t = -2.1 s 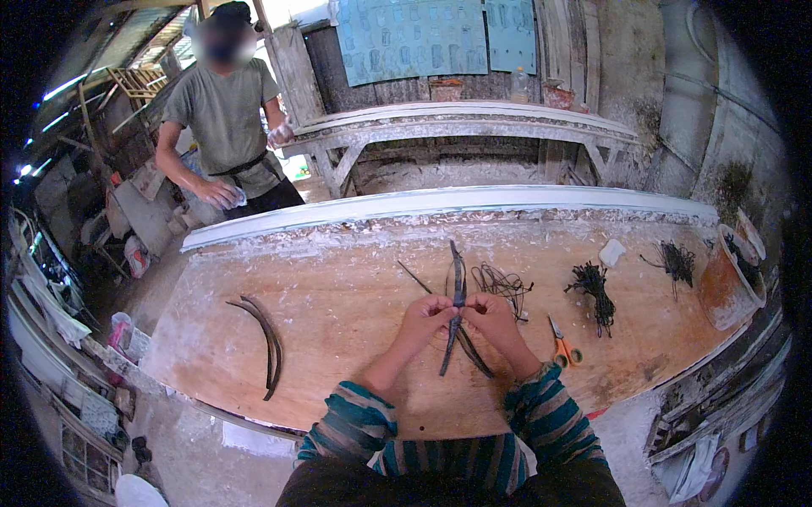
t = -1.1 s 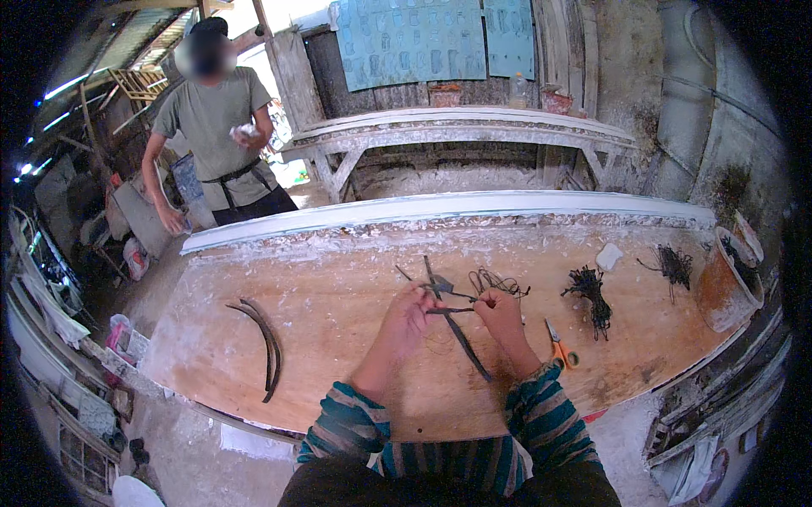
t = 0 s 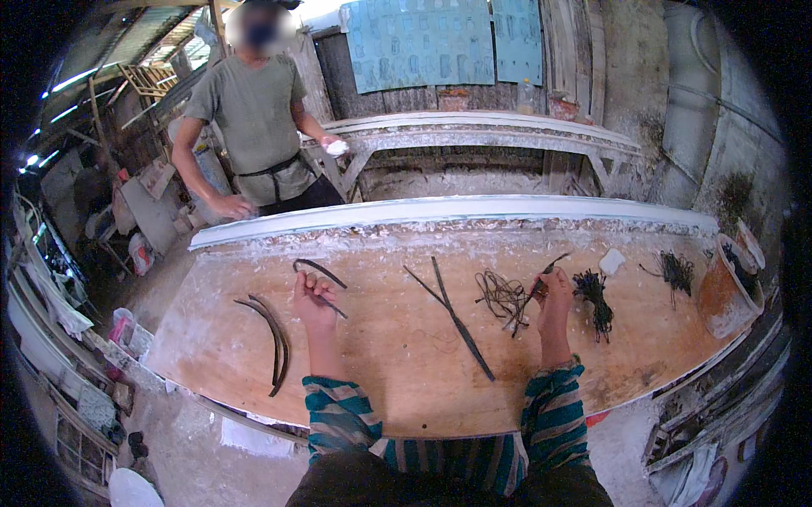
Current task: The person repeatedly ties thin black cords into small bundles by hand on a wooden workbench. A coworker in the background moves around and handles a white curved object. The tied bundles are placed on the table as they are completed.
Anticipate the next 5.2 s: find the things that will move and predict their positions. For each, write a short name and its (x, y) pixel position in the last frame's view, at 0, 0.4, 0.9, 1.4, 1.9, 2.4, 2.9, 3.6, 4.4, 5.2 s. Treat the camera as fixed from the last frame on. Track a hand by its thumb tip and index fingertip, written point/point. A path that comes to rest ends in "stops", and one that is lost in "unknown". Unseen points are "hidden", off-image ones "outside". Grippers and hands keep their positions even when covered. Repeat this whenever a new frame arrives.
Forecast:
flat black rubber strip: (304, 264) (371, 267) (398, 307) (442, 308) (447, 294) (487, 272) (533, 257) (492, 288) (532, 267) (509, 271)
narrow black rubber strip: (533, 292) (508, 311) (446, 331) stops
long thin black thread: hidden hidden hidden hidden hidden (377, 287) (370, 305) (361, 330) stops
left hand: (298, 274)/(303, 276) (363, 266)/(369, 270) (398, 285)/(405, 290) (434, 302)/(440, 304) (406, 281)/(414, 288) (326, 271)/(340, 277) (354, 282)/(342, 274) (483, 345)/(481, 339) (338, 266)/(341, 287) (351, 277)/(336, 253)
right hand: (545, 274)/(546, 279) (506, 292)/(508, 288) (468, 313)/(471, 300) (465, 315)/(465, 316) (488, 294)/(488, 302) (536, 273)/(534, 284) (550, 271)/(542, 278) (505, 288)/(496, 295) (534, 274)/(529, 275) (512, 282)/(511, 280)

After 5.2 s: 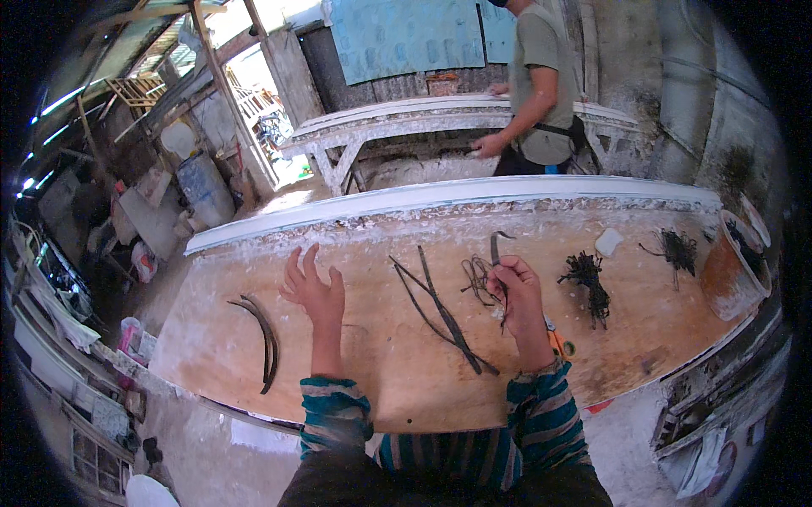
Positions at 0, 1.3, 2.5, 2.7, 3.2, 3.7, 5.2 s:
flat black rubber strip: (495, 257) (449, 291) (421, 284) (427, 281) (441, 268) (425, 277) (424, 282)
left hand: (336, 270)/(319, 248) (432, 299)/(436, 275) (351, 280)/(352, 269) (359, 281)/(361, 273) (374, 285)/(373, 277) (429, 296)/(431, 295) (435, 303)/(435, 301)
right hand: (499, 269)/(498, 266) (465, 297)/(458, 294) (480, 291)/(474, 292) (486, 291)/(479, 284) (481, 292)/(474, 285) (449, 302)/(446, 297) (447, 306)/(444, 301)

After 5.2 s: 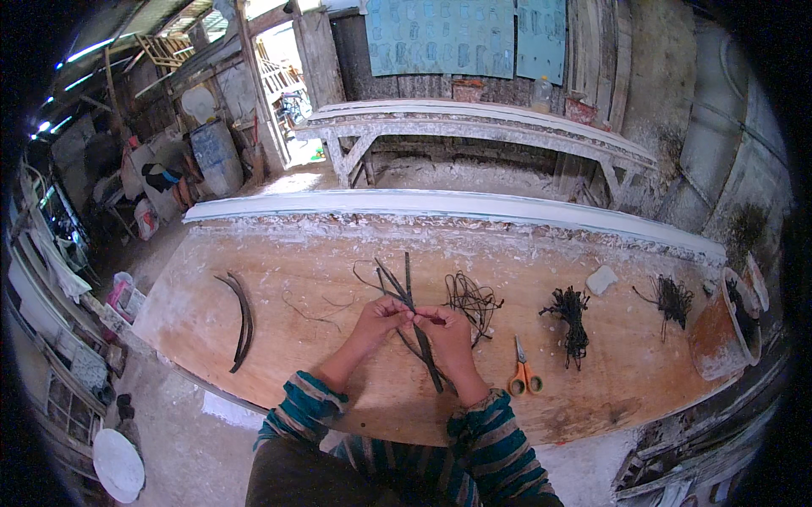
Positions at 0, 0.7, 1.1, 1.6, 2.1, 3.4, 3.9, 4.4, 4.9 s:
flat black rubber strip: (401, 292) (413, 281) (412, 286) (413, 286) (401, 278) (438, 267) (442, 260) (449, 274) (454, 288)
left hand: (408, 314)/(409, 311) (413, 310)/(416, 308) (415, 307)/(417, 312) (416, 303)/(421, 308) (416, 304)/(417, 308) (422, 314)/(417, 313) (427, 310)/(425, 308) (424, 311)/(430, 310) (422, 314)/(424, 304)
right hand: (419, 319)/(418, 313) (423, 319)/(419, 317) (422, 323)/(422, 318) (422, 331)/(417, 319) (425, 319)/(422, 317) (431, 312)/(428, 316) (435, 313)/(435, 315) (430, 320)/(427, 319) (436, 317)/(435, 314)

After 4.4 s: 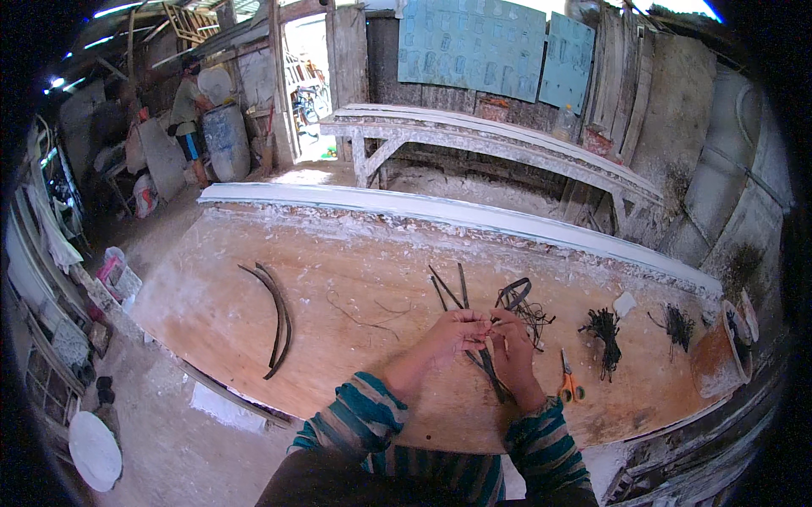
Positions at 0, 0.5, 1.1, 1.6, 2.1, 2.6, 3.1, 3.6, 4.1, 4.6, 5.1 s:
flat black rubber strip: (515, 288) (518, 302) (496, 315) (501, 325) (498, 325) (494, 325) (493, 325) (493, 334) stops
left hand: (486, 322)/(490, 322) (485, 325)/(484, 315) (488, 326)/(486, 319) (495, 327)/(495, 310) (491, 323)/(491, 305) (490, 329)/(488, 304) (486, 324)/(486, 308) (485, 322)/(484, 318) (487, 321)/(485, 316) (488, 322)/(486, 318) (490, 325)/(493, 317)

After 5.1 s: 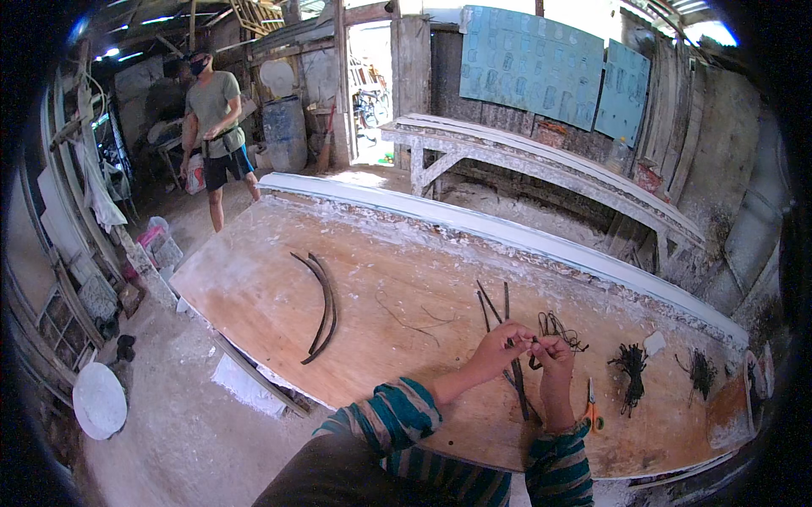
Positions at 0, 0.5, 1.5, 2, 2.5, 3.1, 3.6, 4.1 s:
flat black rubber strip: (533, 357) (530, 359) (526, 360) (524, 365) (526, 370) (540, 381) (544, 382) (538, 377)
left hand: (526, 345)/(530, 337) (526, 342)/(524, 338) (526, 347)/(530, 342) (525, 347)/(531, 343) (523, 349)/(523, 349) (521, 350)/(525, 355) (521, 346)/(529, 351) (521, 354)/(523, 349)
right hand: (536, 344)/(538, 345) (533, 346)/(534, 345) (532, 350)/(538, 349) (531, 352)/(531, 348) (530, 353)/(530, 348) (540, 359)/(545, 355) (547, 357)/(553, 354) (537, 352)/(542, 349)

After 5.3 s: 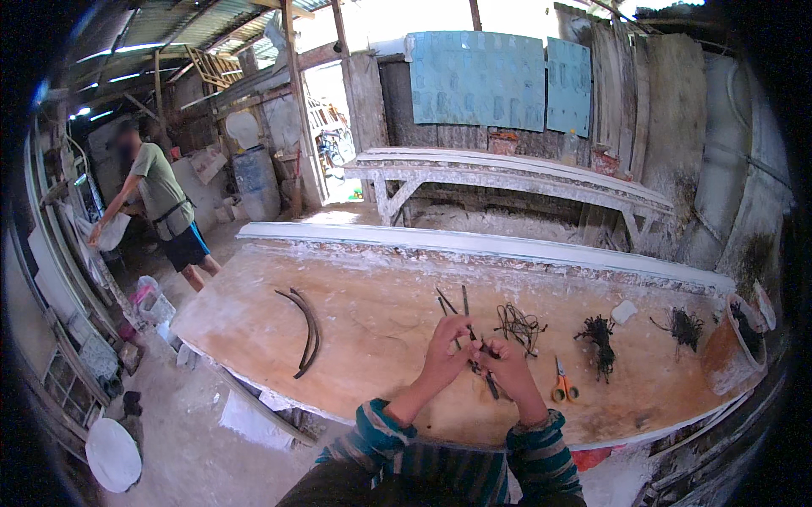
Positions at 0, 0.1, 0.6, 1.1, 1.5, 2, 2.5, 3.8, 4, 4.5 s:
flat black rubber strip: (480, 347) (495, 350) (499, 402) (457, 354) (472, 312) (486, 336) (442, 326) (469, 320) (445, 327) (443, 334)
left hand: (477, 344)/(473, 319) (487, 363)/(480, 327) (484, 408)/(496, 379) (446, 340)/(446, 331) (461, 322)/(458, 322) (477, 355)/(470, 353) (435, 311)/(435, 311) (449, 324)/(447, 324) (434, 314)/(436, 310) (442, 320)/(441, 316)
right hand: (477, 351)/(478, 349) (486, 352)/(487, 351) (518, 391)/(515, 388) (479, 382)/(471, 368) (489, 314)/(494, 301) (505, 316)/(500, 307) (451, 344)/(453, 341) (493, 319)/(493, 312) (457, 345)/(456, 336) (448, 356)/(447, 348)

